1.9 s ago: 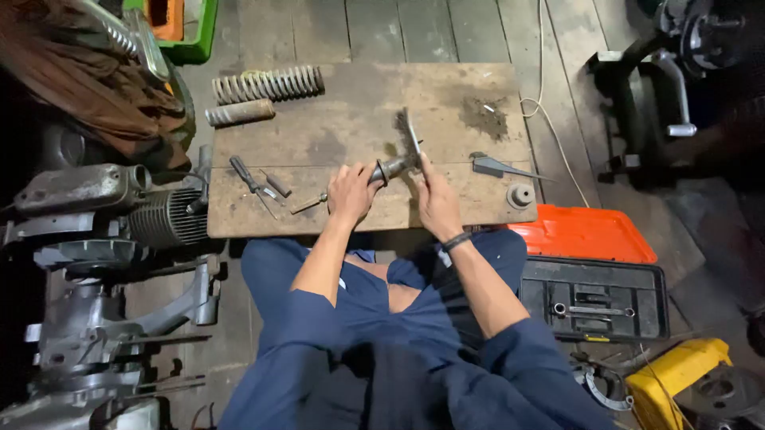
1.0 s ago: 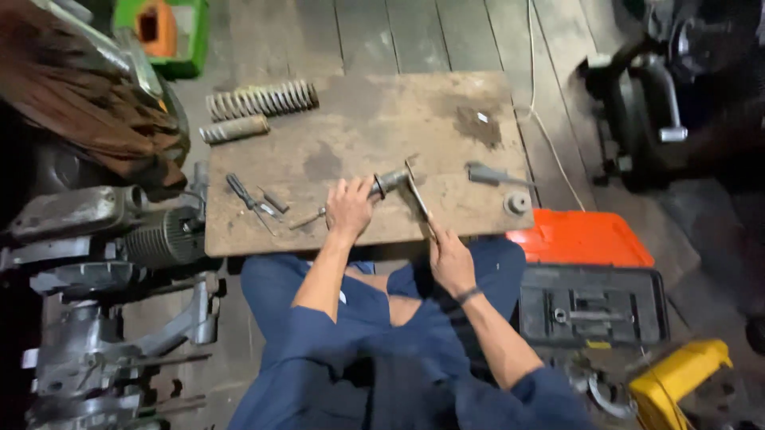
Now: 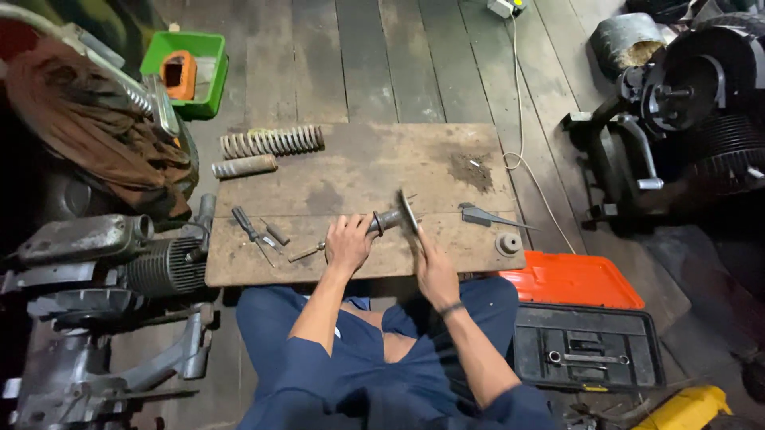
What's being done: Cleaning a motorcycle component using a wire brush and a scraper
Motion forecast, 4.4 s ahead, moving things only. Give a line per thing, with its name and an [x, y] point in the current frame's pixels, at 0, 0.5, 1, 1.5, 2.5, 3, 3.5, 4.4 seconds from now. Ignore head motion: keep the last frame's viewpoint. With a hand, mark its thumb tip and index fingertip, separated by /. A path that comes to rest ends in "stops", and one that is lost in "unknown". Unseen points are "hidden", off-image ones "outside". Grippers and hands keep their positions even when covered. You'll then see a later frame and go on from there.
wire brush with red handle: [417, 229] [409, 213] [404, 198] [408, 198] [416, 222] [418, 237] [420, 250] [389, 206]
right hand: [421, 252]/[417, 226] [414, 237]/[413, 210] [407, 226]/[406, 200] [413, 227]/[411, 201] [421, 248]/[417, 223] [428, 263]/[419, 243] [430, 277]/[422, 251] [398, 236]/[390, 207]

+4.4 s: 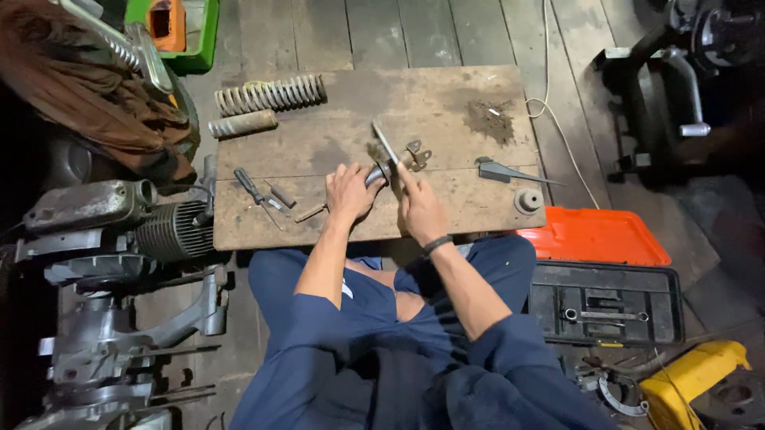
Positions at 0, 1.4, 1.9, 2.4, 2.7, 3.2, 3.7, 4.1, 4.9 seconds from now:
wire brush with red handle: [397, 164] [432, 213] [417, 197] [415, 180] [432, 186] [438, 219] [419, 211] [400, 169] [428, 213]
right hand: [407, 196]/[399, 164] [445, 240]/[434, 211] [422, 219]/[417, 194] [423, 209]/[418, 182] [437, 215]/[435, 189] [444, 245]/[439, 223] [429, 239]/[422, 211] [410, 204]/[402, 176] [438, 241]/[431, 213]

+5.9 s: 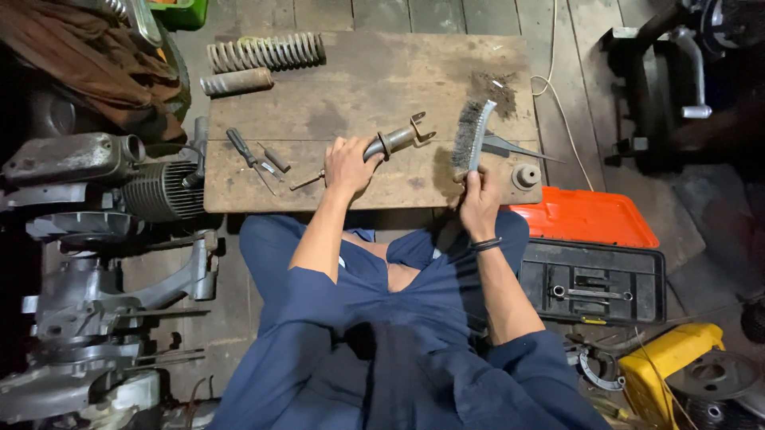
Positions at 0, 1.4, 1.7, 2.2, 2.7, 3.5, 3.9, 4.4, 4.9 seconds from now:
metal shock absorber damper with forked end: [369, 152] [372, 168] stops
wire brush with red handle: [475, 155] [429, 167] [414, 183] [433, 171] [413, 142] [433, 184] [422, 154] [424, 158] [423, 150]
left hand: [381, 157]/[375, 141] [387, 172]/[382, 153] stops
right hand: [475, 171]/[469, 168] [428, 185]/[430, 155] [419, 201]/[417, 171] [437, 194]/[433, 162] [418, 167]/[414, 133] [439, 216]/[435, 184] [424, 180]/[422, 146] [424, 179]/[424, 148] [424, 172]/[424, 140]

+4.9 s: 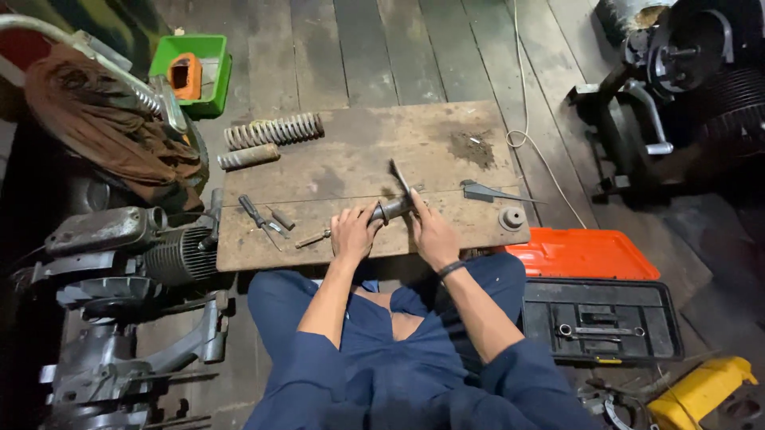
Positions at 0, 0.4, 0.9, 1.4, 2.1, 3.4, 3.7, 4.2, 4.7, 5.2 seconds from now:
metal shock absorber damper with forked end: [369, 217] [367, 216] [367, 214] [367, 213] [368, 214] [367, 214] [368, 213] [367, 212] [367, 213] [387, 244]
wire brush with red handle: [412, 199] [417, 233] [421, 225] [408, 202] [416, 215] [415, 219] [415, 209] [414, 231] [414, 218] [467, 221]
left hand: [381, 222]/[376, 204] [380, 219]/[375, 203] [381, 216]/[373, 203] [382, 216]/[373, 203] [382, 217]/[373, 202] [381, 217]/[373, 205] [381, 217]/[372, 205] [380, 217]/[371, 203] [380, 217]/[371, 202] [394, 249]/[392, 232]
right hand: [415, 219]/[412, 190] [424, 255]/[416, 228] [427, 247]/[419, 219] [412, 223]/[407, 198] [421, 235]/[416, 209] [418, 242]/[414, 215] [417, 230]/[414, 203] [421, 253]/[414, 225] [418, 239]/[415, 211] [446, 235]/[469, 216]

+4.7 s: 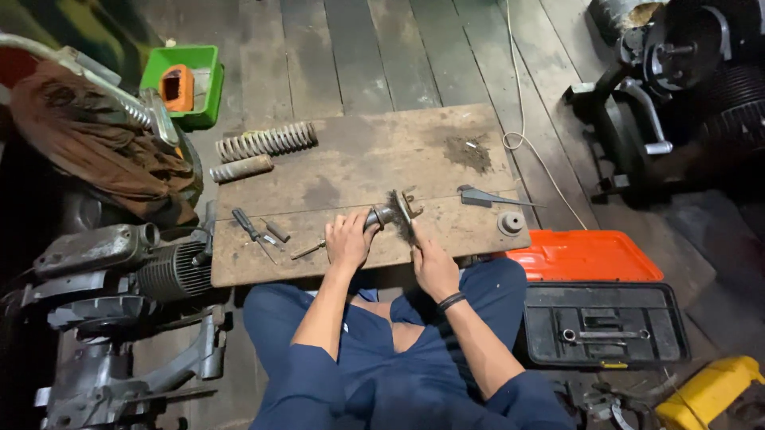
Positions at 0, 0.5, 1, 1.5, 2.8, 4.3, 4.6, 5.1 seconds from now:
metal shock absorber damper with forked end: [365, 223] [387, 255] [402, 377] [391, 326] [367, 233] stops
wire brush with red handle: [412, 228] [468, 229] [489, 361] [465, 305] [437, 246] [404, 233] stops
left hand: [378, 227]/[369, 212] [393, 260]/[391, 243] [398, 382]/[404, 366] [394, 334]/[391, 317] [373, 245]/[371, 225] stops
right hand: [417, 249]/[414, 221] [446, 244]/[468, 225] [465, 377]/[502, 355] [446, 320]/[453, 324] [427, 269]/[434, 259] [406, 256]/[402, 232] stops

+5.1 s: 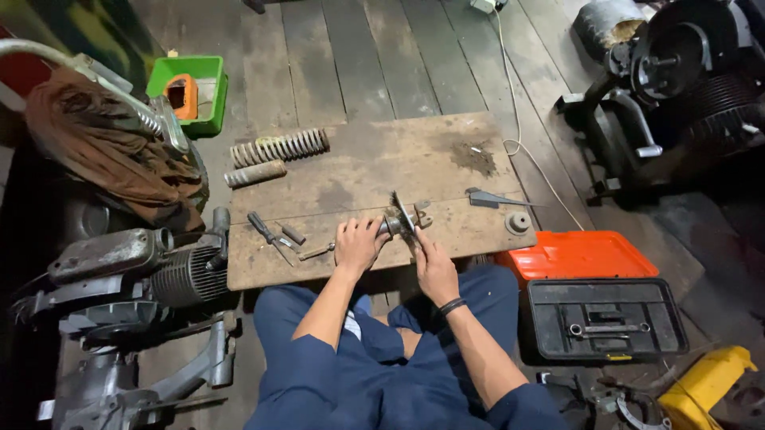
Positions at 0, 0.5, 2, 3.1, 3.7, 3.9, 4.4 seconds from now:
metal shock absorber damper with forked end: [373, 233] [371, 232] [364, 223] stops
wire brush with red handle: [415, 231] [413, 227] [435, 216] stops
left hand: [388, 236]/[381, 219] [387, 238]/[379, 221] [247, 272]/[227, 274] [248, 267]/[229, 267] [225, 273]/[203, 278] [258, 258]/[250, 263] [375, 231]/[363, 205]
right hand: [417, 250]/[416, 228] [416, 250]/[417, 229] [547, 219]/[560, 217] [541, 226]/[535, 237] [557, 237]/[570, 234] [526, 239]/[534, 228] [440, 236]/[453, 224]

